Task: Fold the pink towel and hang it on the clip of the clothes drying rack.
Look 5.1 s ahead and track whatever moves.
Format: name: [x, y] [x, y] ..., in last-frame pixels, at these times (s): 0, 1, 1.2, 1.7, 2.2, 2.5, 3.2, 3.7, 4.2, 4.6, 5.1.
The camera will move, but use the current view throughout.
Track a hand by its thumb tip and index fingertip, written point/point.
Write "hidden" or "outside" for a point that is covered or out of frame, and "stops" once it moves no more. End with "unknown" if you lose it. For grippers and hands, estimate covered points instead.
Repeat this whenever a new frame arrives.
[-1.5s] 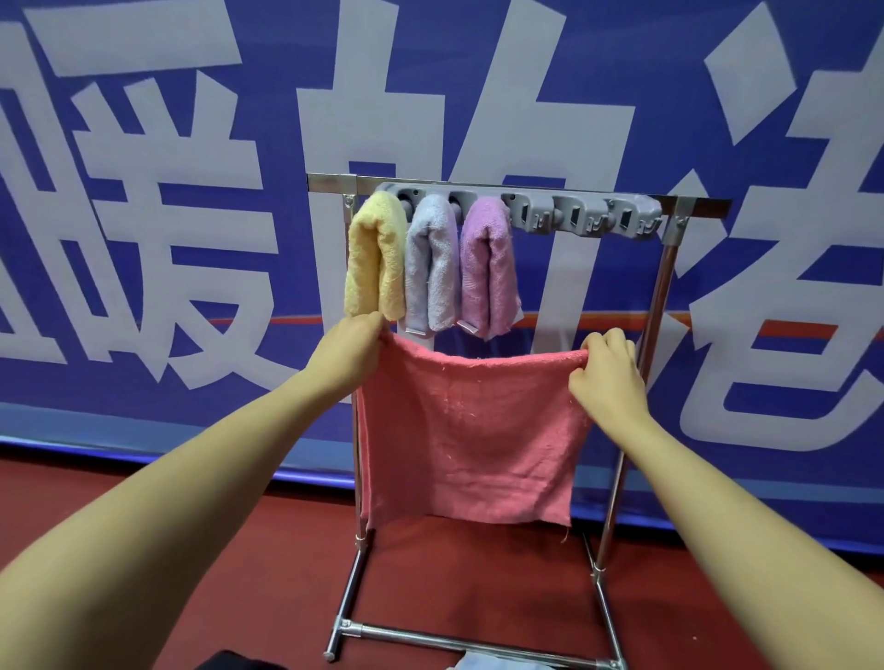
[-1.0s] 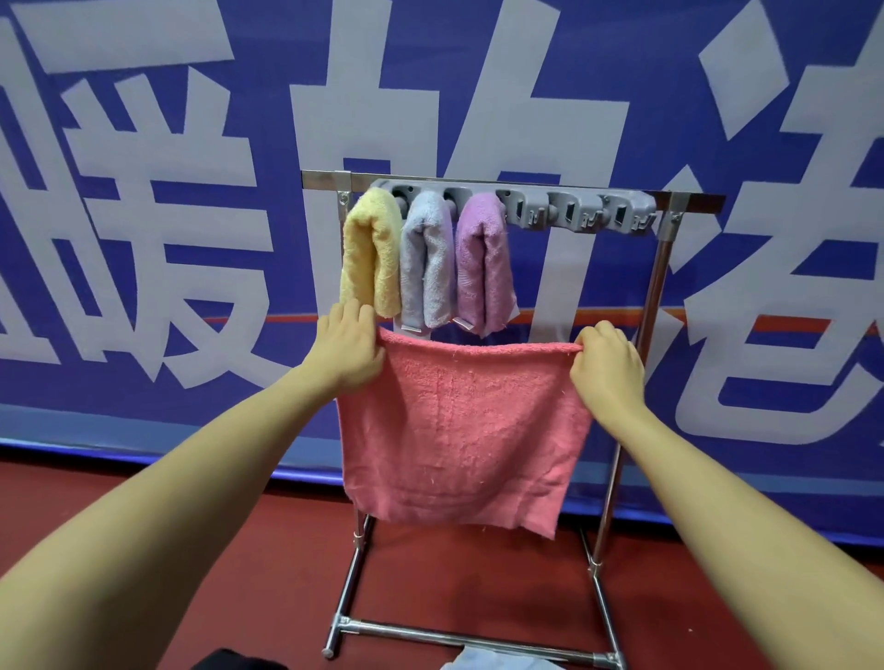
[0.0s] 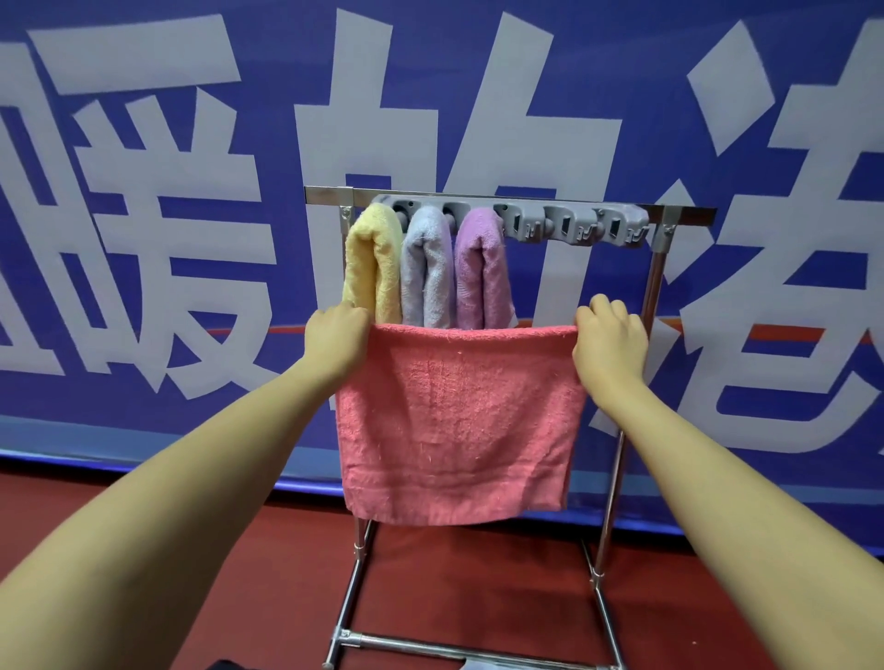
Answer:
pink towel: [457, 423] [457, 436] [456, 456] [454, 463] [478, 485] [459, 465] [496, 435] [453, 420] [463, 443] [453, 426] [452, 446]
left hand: [343, 325]/[353, 329] [345, 335]/[355, 341] [385, 332]/[374, 352] [461, 347]/[485, 322] [482, 356]/[482, 332] [469, 363]/[467, 363] [467, 410]/[434, 413] [431, 345]/[405, 353] [410, 340]/[421, 321] [393, 363]/[411, 356] [411, 343]/[418, 340]
right hand: [598, 329]/[588, 325] [596, 350]/[584, 346] [569, 342]/[554, 340] [490, 356]/[483, 352] [484, 374]/[489, 367] [477, 375]/[477, 371] [518, 325]/[522, 330] [528, 358]/[514, 349] [520, 356]/[529, 359] [538, 352]/[511, 349] [491, 352]/[499, 336]

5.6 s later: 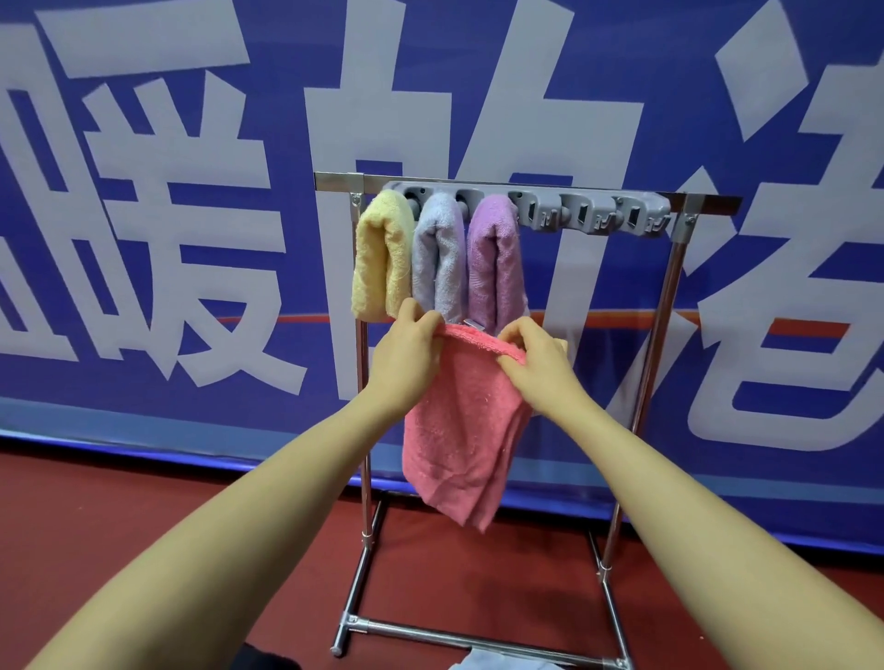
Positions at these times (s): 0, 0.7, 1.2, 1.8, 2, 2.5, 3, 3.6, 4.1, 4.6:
pink towel: [464, 421] [487, 470] [466, 441] [463, 464] [466, 462] [488, 434] [488, 424] [474, 377] [478, 389] [513, 290]
left hand: [433, 332]/[434, 334] [470, 368]/[489, 339] [458, 359]/[456, 356] [466, 361]/[470, 351] [462, 363]/[469, 357] [464, 350]/[457, 345] [484, 369]/[452, 323] [481, 334]/[480, 325] [463, 330]/[471, 323] [445, 325]/[457, 299]
right hand: [502, 354]/[497, 345] [481, 349]/[468, 335] [499, 374]/[491, 360] [506, 365]/[501, 355] [506, 365]/[506, 355] [498, 344]/[494, 340] [501, 305]/[494, 299] [574, 321]/[584, 283] [500, 341]/[492, 318] [576, 295]/[564, 276]

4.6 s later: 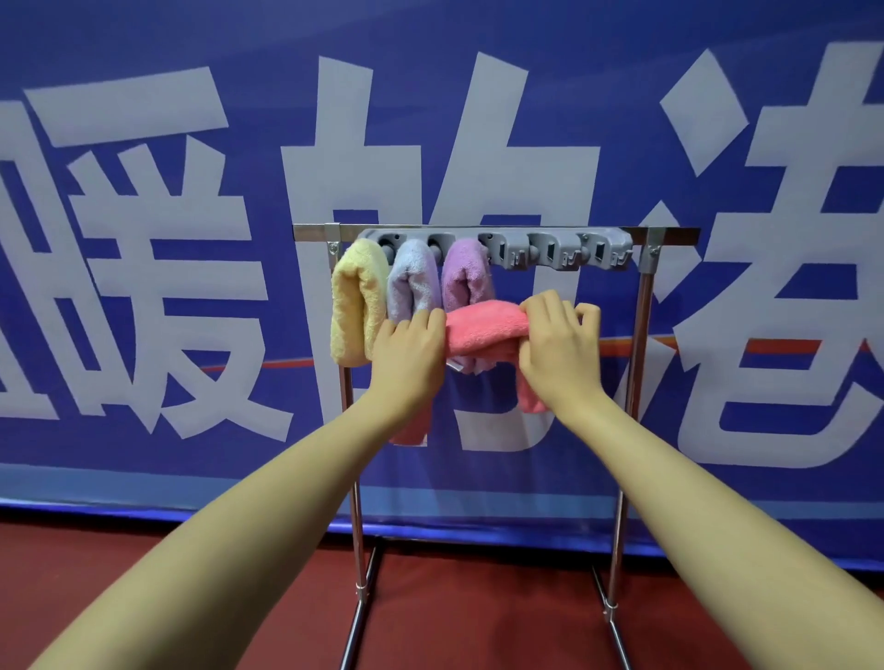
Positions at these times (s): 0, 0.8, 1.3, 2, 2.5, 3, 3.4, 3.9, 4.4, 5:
pink towel: [483, 332] [536, 233] [530, 242] [513, 299] stops
left hand: [420, 369]/[429, 344] [483, 255]/[500, 217] [483, 271]/[498, 245] [511, 285]/[503, 262] [505, 293]/[507, 250] [494, 293]/[505, 257] [472, 306]/[476, 296] [466, 303]/[475, 307] [486, 285]/[493, 257] [476, 284]/[477, 258]
right hand: [543, 334]/[531, 316] [531, 244]/[571, 215] [563, 249]/[557, 239] [539, 298]/[540, 272] [529, 280]/[534, 243] [536, 266]/[521, 240] [499, 294]/[543, 264] [535, 307]/[551, 288] [518, 271]/[534, 244] [528, 273]/[539, 253]

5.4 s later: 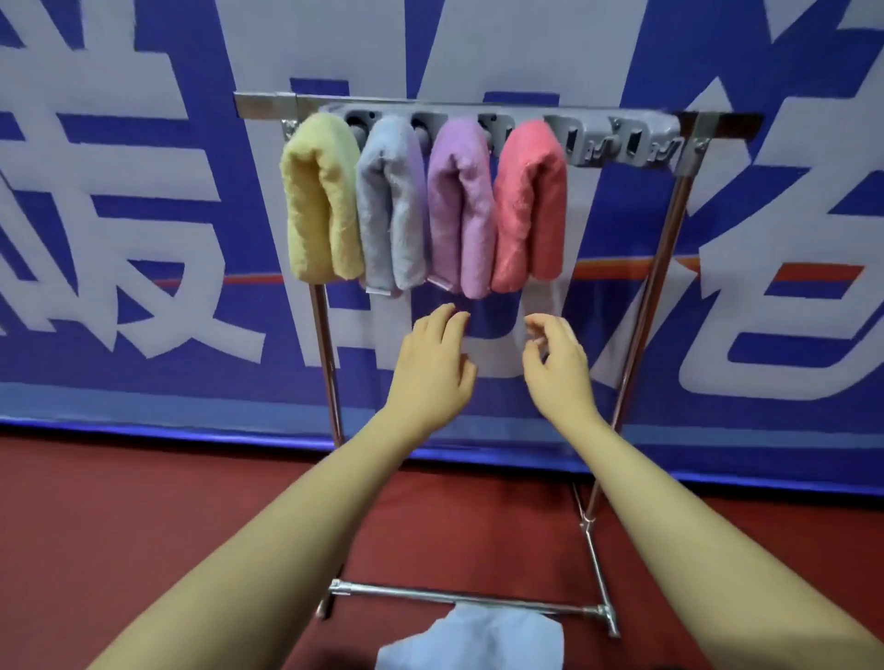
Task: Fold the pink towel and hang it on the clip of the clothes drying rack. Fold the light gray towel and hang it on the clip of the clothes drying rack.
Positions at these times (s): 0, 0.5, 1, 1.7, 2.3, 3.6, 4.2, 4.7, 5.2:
light gray towel: [483, 642] [483, 642] [483, 642] [461, 640] [446, 598] [449, 466] [487, 413] [468, 426] [429, 433]
left hand: [461, 359]/[460, 322] [457, 527]/[452, 514] [455, 607]/[457, 594] [468, 631]/[465, 620] [453, 532]/[444, 534] [455, 272]/[436, 245] [450, 323]/[448, 340] [451, 309]/[475, 304] [447, 223]/[471, 214]
right hand: [533, 343]/[524, 321] [504, 513]/[492, 507] [493, 616]/[486, 614] [478, 618]/[480, 621] [490, 490]/[488, 493] [478, 287]/[496, 310] [520, 213]/[538, 242] [544, 218]/[549, 219] [503, 330]/[502, 294]

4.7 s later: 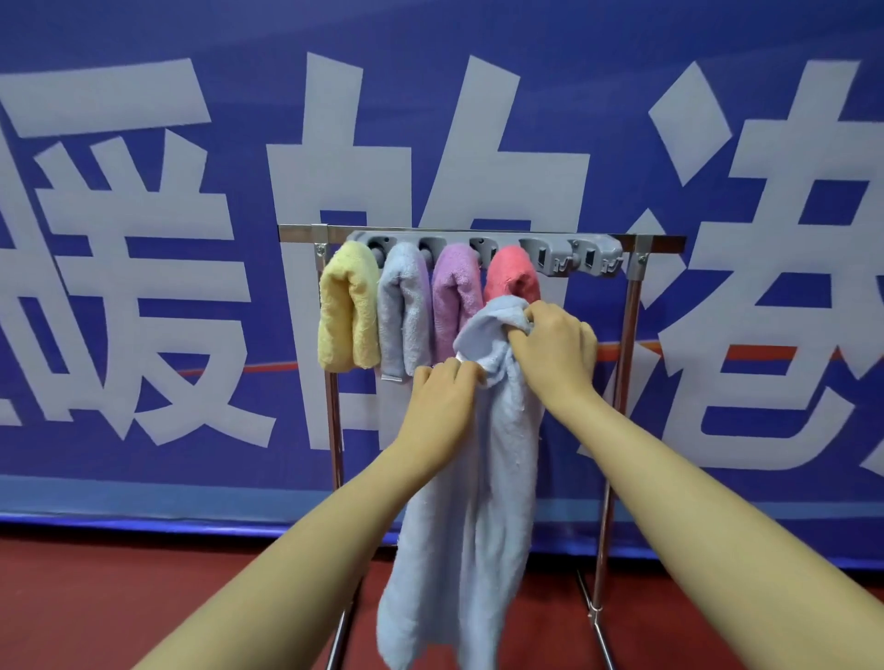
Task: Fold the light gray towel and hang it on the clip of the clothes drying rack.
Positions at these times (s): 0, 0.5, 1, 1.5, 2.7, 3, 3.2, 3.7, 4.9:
light gray towel: [477, 483] [448, 489] [467, 466] [478, 498] [456, 482] [489, 514] [501, 526] [452, 470] [470, 495]
left hand: [457, 392]/[475, 387] [452, 328]/[470, 321] [424, 350]/[446, 356] [500, 386]/[480, 395] [455, 346]/[435, 349] [502, 402]/[472, 378] [480, 386]/[473, 389] [450, 349]/[440, 370] [462, 379]/[485, 351]
right hand: [524, 321]/[528, 321] [498, 408]/[495, 378] [499, 391]/[492, 400] [501, 343]/[504, 340] [484, 388]/[497, 404] [484, 368]/[493, 377] [484, 380]/[489, 386] [488, 402]/[500, 436] [469, 389]/[459, 378]

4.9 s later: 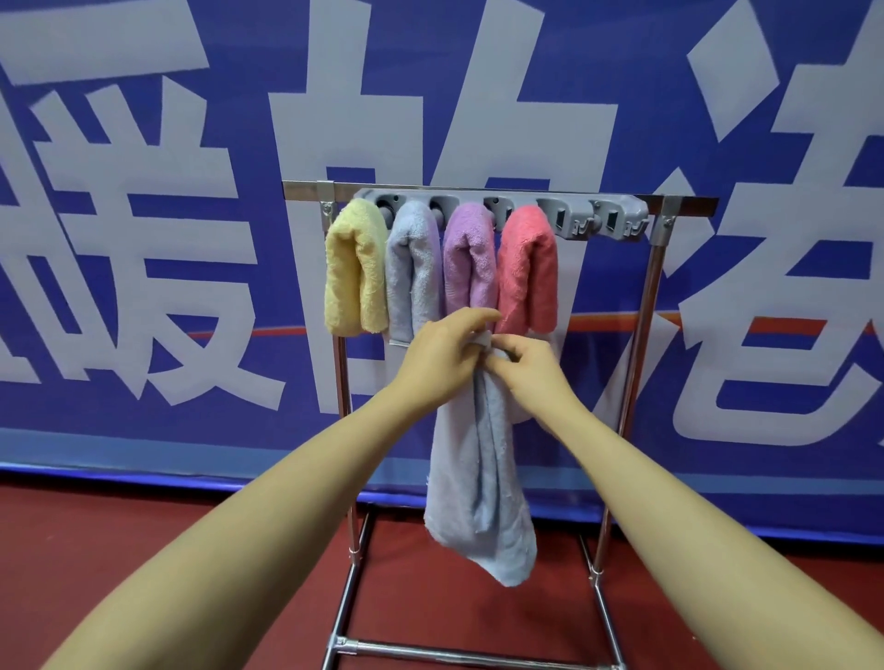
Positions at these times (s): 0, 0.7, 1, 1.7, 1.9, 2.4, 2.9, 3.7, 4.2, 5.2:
light gray towel: [478, 463] [499, 456] [494, 459] [495, 439] [495, 425] [482, 454] [484, 419] [474, 453] [485, 427] [486, 434]
left hand: [472, 345]/[498, 317] [460, 346]/[463, 342] [456, 348]/[472, 357] [357, 297]/[389, 289] [408, 319]/[403, 294] [392, 323]/[400, 322] [369, 306]/[377, 299] [397, 339]/[406, 318] [384, 336]/[396, 322] [396, 333]/[393, 328]
right hand: [479, 355]/[469, 343] [519, 344]/[509, 343] [527, 345]/[521, 344] [632, 327]/[609, 293] [634, 328]/[629, 299] [611, 344]/[600, 342] [616, 334]/[605, 328] [599, 321]/[582, 316] [611, 345]/[605, 341] [627, 341]/[619, 335]

